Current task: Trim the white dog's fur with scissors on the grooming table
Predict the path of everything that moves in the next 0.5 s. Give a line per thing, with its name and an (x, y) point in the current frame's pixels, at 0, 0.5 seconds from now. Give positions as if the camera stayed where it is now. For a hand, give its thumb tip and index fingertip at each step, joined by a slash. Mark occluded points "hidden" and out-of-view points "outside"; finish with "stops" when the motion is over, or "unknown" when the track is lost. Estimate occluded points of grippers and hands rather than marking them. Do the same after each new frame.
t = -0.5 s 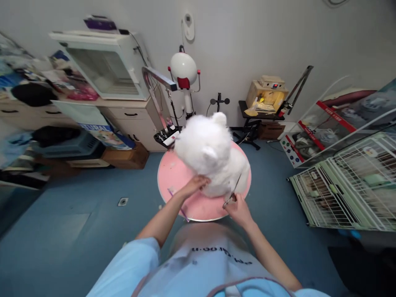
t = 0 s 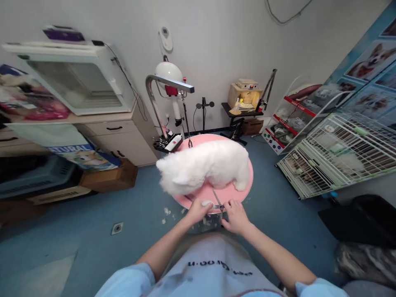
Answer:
metal grooming scissors: (220, 205) (201, 234)
left hand: (212, 203)/(207, 210) (189, 223)/(190, 229)
right hand: (222, 220)/(223, 210) (209, 251)/(209, 237)

